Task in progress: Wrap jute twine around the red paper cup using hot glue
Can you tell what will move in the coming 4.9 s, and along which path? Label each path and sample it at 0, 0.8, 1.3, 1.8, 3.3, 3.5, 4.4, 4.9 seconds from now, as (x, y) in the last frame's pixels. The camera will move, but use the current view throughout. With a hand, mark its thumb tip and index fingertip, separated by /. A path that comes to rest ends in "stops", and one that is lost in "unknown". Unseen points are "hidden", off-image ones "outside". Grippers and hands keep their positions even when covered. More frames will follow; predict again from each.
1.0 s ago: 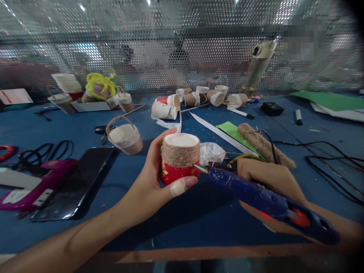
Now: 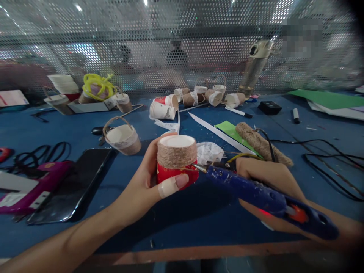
red paper cup wrapped in twine: (177, 161) (181, 164) (189, 167) (191, 173) (194, 176) (195, 177) (195, 173) (187, 169)
blue hot glue gun: (266, 200) (275, 170) (258, 172) (259, 164) (247, 162) (244, 162) (248, 163) (281, 182)
left hand: (189, 175)/(177, 137) (193, 173)/(183, 139) (199, 181)/(186, 142) (203, 186)/(188, 150) (202, 189)/(191, 151) (207, 189)/(194, 151) (210, 186)/(194, 143) (192, 176)/(194, 146)
right hand: (239, 182)/(256, 193) (231, 171)/(239, 167) (217, 183)/(227, 180) (219, 175)/(229, 175) (215, 177)/(229, 170) (214, 176)/(226, 170) (216, 180)/(226, 174) (237, 179)/(254, 188)

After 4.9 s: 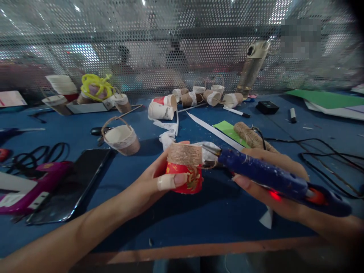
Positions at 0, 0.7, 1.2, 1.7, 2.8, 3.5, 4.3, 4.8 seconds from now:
blue hot glue gun: (276, 180) (272, 197) (271, 202) (271, 199) (272, 199) (262, 192) (264, 175) (241, 163)
left hand: (190, 176)/(192, 146) (194, 178)/(184, 140) (196, 178)/(182, 140) (188, 178)/(182, 138) (182, 171)/(187, 146) (176, 165)/(182, 139) (175, 165)/(184, 144) (186, 167)/(181, 139)
right hand: (234, 178)/(250, 186) (238, 178)/(260, 193) (245, 180)/(260, 191) (244, 178)/(262, 188) (245, 190)/(263, 193) (241, 186)/(260, 189) (229, 173)/(237, 164) (211, 179)/(215, 174)

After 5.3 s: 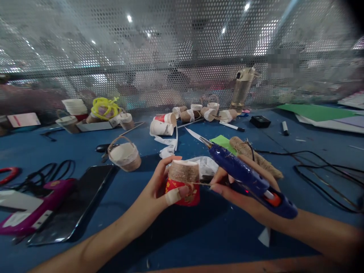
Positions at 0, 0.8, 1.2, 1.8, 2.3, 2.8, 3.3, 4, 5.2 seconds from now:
red paper cup wrapped in twine: (184, 183) (187, 187) (188, 188) (188, 190) (189, 190) (189, 191) (189, 191) (187, 189) (182, 184)
blue hot glue gun: (250, 179) (243, 169) (239, 168) (237, 167) (235, 167) (233, 168) (233, 169) (230, 176) (236, 174)
left hand: (190, 183)/(180, 161) (190, 187)/(183, 165) (191, 187)/(183, 166) (189, 189)/(184, 167) (190, 191)/(185, 167) (190, 191)/(185, 166) (189, 189)/(188, 165) (198, 196)/(191, 163) (192, 188)/(186, 163)
right hand: (215, 190)/(222, 184) (210, 183)/(218, 184) (209, 183)/(217, 186) (208, 185)/(220, 186) (207, 188)/(222, 184) (208, 189)/(220, 183) (208, 189)/(221, 182) (209, 194)/(219, 185) (210, 188)/(222, 183)

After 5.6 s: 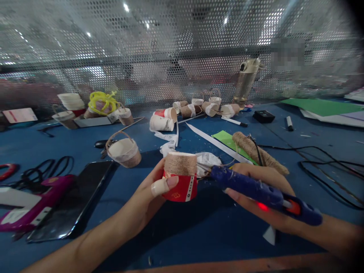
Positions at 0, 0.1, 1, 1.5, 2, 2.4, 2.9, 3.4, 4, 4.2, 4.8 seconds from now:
red paper cup wrapped in twine: (180, 177) (179, 176) (179, 176) (179, 175) (177, 176) (179, 177) (177, 174) (178, 174) (187, 179) (187, 179) (188, 182)
blue hot glue gun: (262, 193) (258, 195) (259, 206) (259, 205) (256, 200) (259, 207) (256, 197) (257, 195) (256, 174) (250, 168) (265, 171)
left hand: (181, 172)/(186, 158) (179, 171)/(185, 157) (179, 175)/(183, 156) (181, 175)/(183, 156) (180, 176)/(184, 156) (181, 182)/(180, 154) (174, 175)/(178, 152) (174, 173)/(181, 154) (183, 181)/(186, 156) (187, 178)/(184, 153) (193, 187)/(186, 157)
right hand: (228, 193)/(242, 199) (230, 196)/(243, 202) (237, 192)/(257, 201) (238, 199)/(256, 204) (236, 199)/(253, 200) (243, 202)/(252, 208) (229, 192)/(248, 196) (235, 193)/(251, 203) (221, 187)/(221, 166) (219, 191)/(217, 176) (222, 188)/(231, 186)

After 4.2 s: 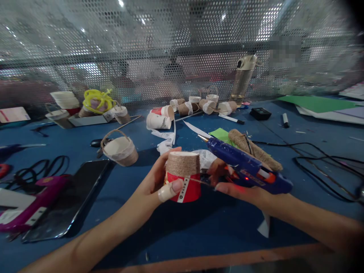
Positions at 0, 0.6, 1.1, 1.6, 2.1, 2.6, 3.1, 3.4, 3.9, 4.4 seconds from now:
red paper cup wrapped in twine: (183, 177) (185, 179) (187, 182) (189, 186) (191, 187) (192, 188) (193, 190) (194, 189) (191, 187) (193, 180)
blue hot glue gun: (246, 165) (260, 168) (250, 163) (247, 163) (245, 162) (245, 162) (242, 164) (242, 164) (242, 166) (242, 167)
left hand: (183, 176)/(181, 151) (189, 184)/(183, 155) (191, 185)/(181, 162) (196, 188)/(184, 163) (197, 190)/(185, 164) (198, 195)/(186, 165) (198, 200)/(187, 166) (198, 198)/(190, 164) (188, 198)/(190, 153) (190, 183)/(187, 148)
right hand: (215, 187)/(213, 173) (218, 185)/(227, 183) (217, 178)/(229, 181) (215, 178)/(223, 181) (214, 179)/(222, 180) (214, 180)/(224, 178) (211, 184)/(226, 181) (212, 183)/(227, 179) unknown

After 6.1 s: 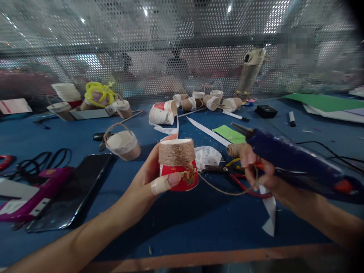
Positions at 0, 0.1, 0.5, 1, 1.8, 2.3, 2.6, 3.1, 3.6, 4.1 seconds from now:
blue hot glue gun: hidden hidden (274, 182) (271, 197) (270, 202) (269, 204) (267, 198) (272, 202) (264, 190) (265, 199)
left hand: (181, 170)/(175, 136) (179, 171)/(174, 136) (181, 173)/(172, 135) (181, 181)/(174, 139) (185, 183)/(175, 140) (187, 182)/(175, 140) (181, 182)/(174, 139) (181, 181)/(175, 137) (174, 172)/(174, 139) (180, 179)/(175, 139)

